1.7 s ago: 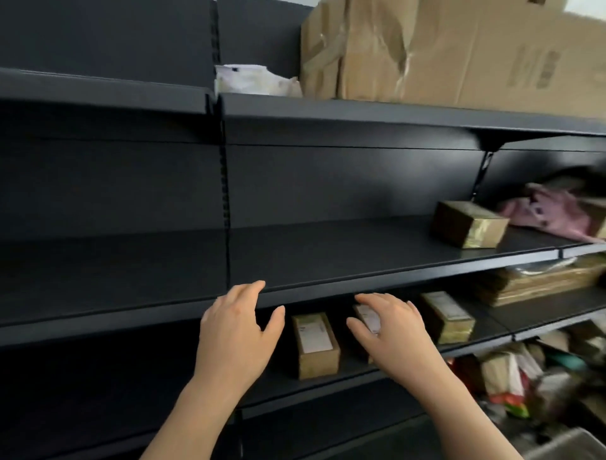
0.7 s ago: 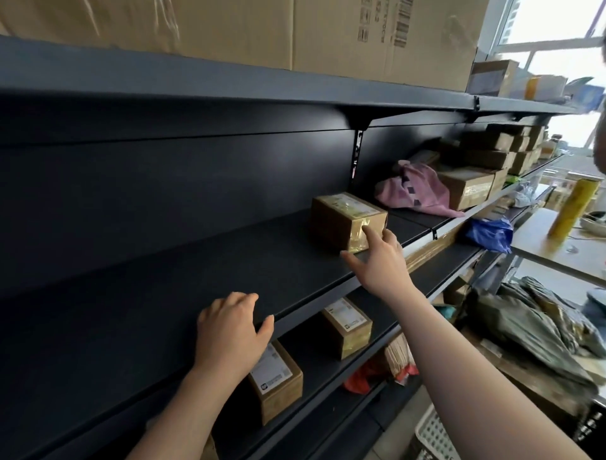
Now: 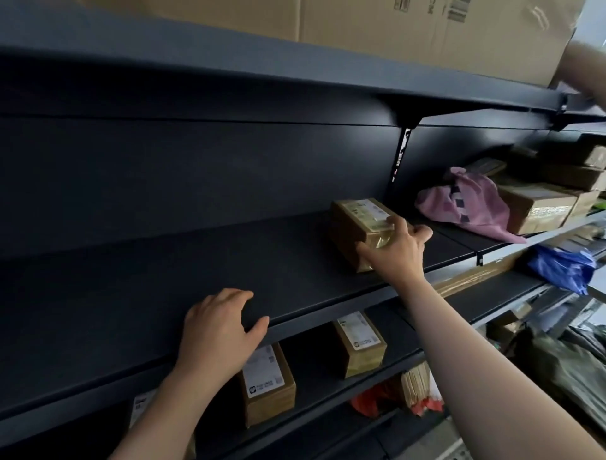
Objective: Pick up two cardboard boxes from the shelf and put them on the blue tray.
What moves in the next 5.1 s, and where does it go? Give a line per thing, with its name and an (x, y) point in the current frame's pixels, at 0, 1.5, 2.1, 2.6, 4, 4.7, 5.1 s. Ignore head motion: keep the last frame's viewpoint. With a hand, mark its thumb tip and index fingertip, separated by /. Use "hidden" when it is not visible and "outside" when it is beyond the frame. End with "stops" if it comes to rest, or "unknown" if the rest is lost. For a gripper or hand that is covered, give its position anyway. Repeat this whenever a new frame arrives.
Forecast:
cardboard box with yellowish taped label: (365, 232) (416, 349) (399, 389) (274, 441) hidden hidden hidden
taped cardboard box with white label: (359, 342) (355, 336) (342, 387) outside hidden hidden hidden
left hand: (269, 308)/(254, 282) (354, 341)/(335, 348) (336, 399)/(313, 382) outside unknown
right hand: (357, 242)/(387, 220) (404, 370)/(429, 344) (392, 431)/(428, 380) outside/(300, 427) unknown

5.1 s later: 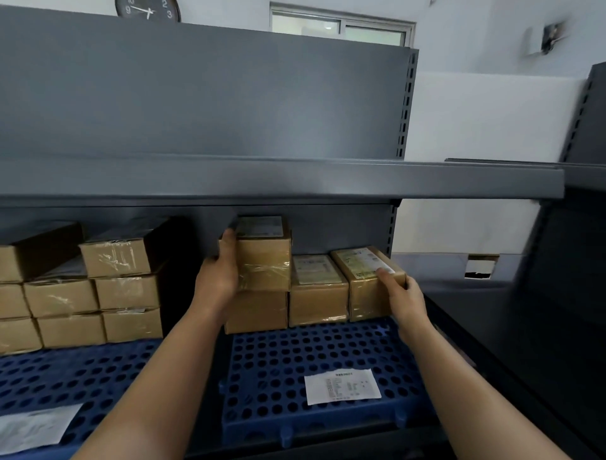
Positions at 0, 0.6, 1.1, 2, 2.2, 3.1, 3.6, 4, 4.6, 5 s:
taped cardboard box with white label: (262, 253) (261, 254) (256, 253) (253, 250) (248, 254) stops
left hand: (226, 223)/(233, 253) (228, 227)/(233, 250) (220, 234)/(233, 248) (232, 250)/(215, 237) (244, 261)/(228, 232) unknown
right hand: (379, 268)/(390, 272) (384, 266)/(410, 271) (275, 264)/(283, 245) (288, 258)/(300, 237) (313, 275)/(322, 250) unknown

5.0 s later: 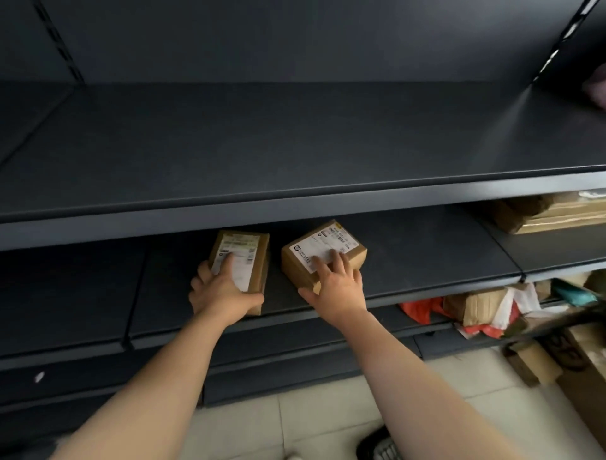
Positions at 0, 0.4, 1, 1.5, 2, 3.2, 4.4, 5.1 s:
small cardboard box with white label: (324, 256) (327, 271) (330, 275) (247, 296) outside hidden hidden hidden
cardboard box with yellow-topped white label: (240, 267) (263, 274) (272, 290) (180, 327) outside hidden hidden hidden
left hand: (263, 296)/(229, 251) (284, 305)/(250, 255) (301, 322)/(261, 273) (214, 352)/(154, 315) outside unknown
right hand: (302, 286)/(314, 254) (353, 295)/(336, 272) (334, 285)/(355, 267) (250, 313)/(273, 276) outside unknown

